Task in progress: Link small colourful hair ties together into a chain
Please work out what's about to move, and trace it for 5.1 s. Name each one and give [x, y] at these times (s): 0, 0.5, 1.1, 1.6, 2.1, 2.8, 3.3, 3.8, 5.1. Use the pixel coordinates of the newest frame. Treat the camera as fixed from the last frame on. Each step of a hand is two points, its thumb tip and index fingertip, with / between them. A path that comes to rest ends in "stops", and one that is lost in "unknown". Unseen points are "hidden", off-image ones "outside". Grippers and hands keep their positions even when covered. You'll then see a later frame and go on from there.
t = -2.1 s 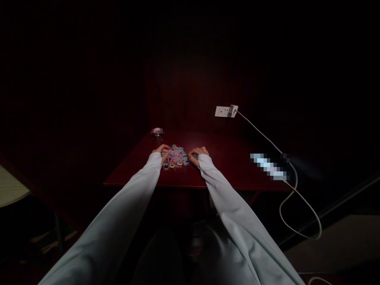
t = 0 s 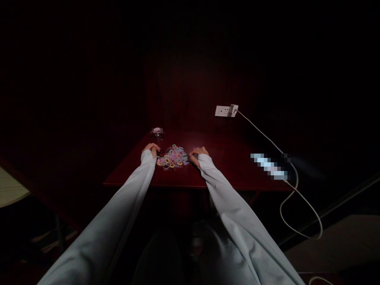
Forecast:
left hand: [154, 149]/[157, 151] [156, 149]/[158, 157] [159, 149]/[161, 156] [163, 149]/[164, 155] [177, 161]/[173, 150] [177, 159]/[174, 154] [172, 155]/[172, 153] [172, 153]/[173, 150] [169, 154]/[172, 152]
right hand: [189, 155]/[188, 157] [189, 155]/[188, 157] [188, 155]/[187, 158] [185, 157]/[183, 160] [183, 160]/[179, 156] [181, 162]/[175, 157] [185, 156]/[183, 159] [185, 157]/[183, 159] [177, 163]/[174, 159]

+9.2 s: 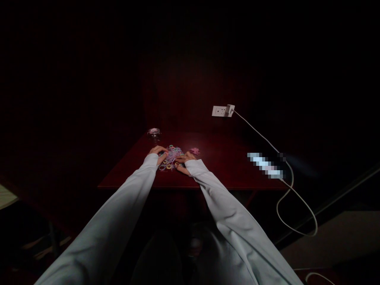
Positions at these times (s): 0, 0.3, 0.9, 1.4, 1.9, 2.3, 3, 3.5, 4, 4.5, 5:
right hand: [174, 166]/[172, 160] [174, 165]/[171, 158] [175, 164]/[172, 153] [174, 165]/[171, 155] [178, 159]/[176, 159] [175, 161]/[173, 159] stops

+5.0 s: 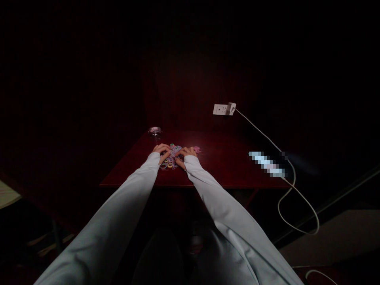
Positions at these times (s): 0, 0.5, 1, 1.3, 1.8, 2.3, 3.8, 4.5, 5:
pink hair tie chain: [173, 154] [172, 153] [174, 153] [174, 154] [175, 154] [179, 153] [185, 153] [178, 154] [199, 148]
right hand: [175, 160]/[174, 157] [173, 155]/[174, 158] [174, 156]/[175, 158] [175, 156]/[175, 159] [176, 157]/[176, 159] [178, 157]/[177, 159] [183, 153]/[182, 154] [176, 155]/[176, 157] [199, 146]/[198, 149]

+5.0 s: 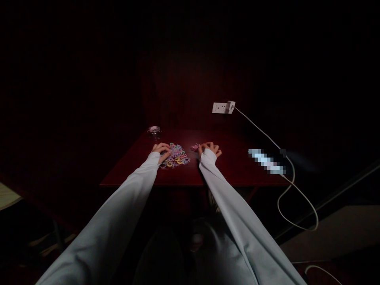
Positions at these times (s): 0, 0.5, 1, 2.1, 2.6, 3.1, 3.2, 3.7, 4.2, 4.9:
left hand: [169, 151]/[169, 154] [169, 152]/[169, 154] [169, 151]/[169, 154] [169, 151]/[169, 153] [178, 165]/[172, 156] [172, 156]/[170, 152] [170, 152]/[169, 151] stops
right hand: [200, 145]/[198, 148] [200, 148]/[200, 148] [199, 147]/[201, 148] [191, 142]/[184, 153] [184, 146]/[181, 156] [191, 143]/[186, 153] [190, 144]/[186, 152] [182, 150]/[179, 157] [182, 151]/[180, 152] [184, 153]/[182, 154]

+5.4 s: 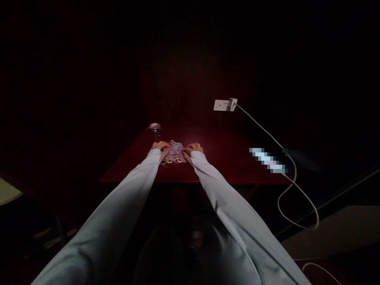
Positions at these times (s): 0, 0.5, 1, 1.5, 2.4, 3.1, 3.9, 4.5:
right hand: [183, 153]/[180, 151] [182, 153]/[182, 152] [182, 152]/[183, 153] [179, 151]/[180, 151] [175, 153]/[176, 153] [181, 152]/[177, 148] [180, 152]/[176, 152] [178, 154]/[174, 152]

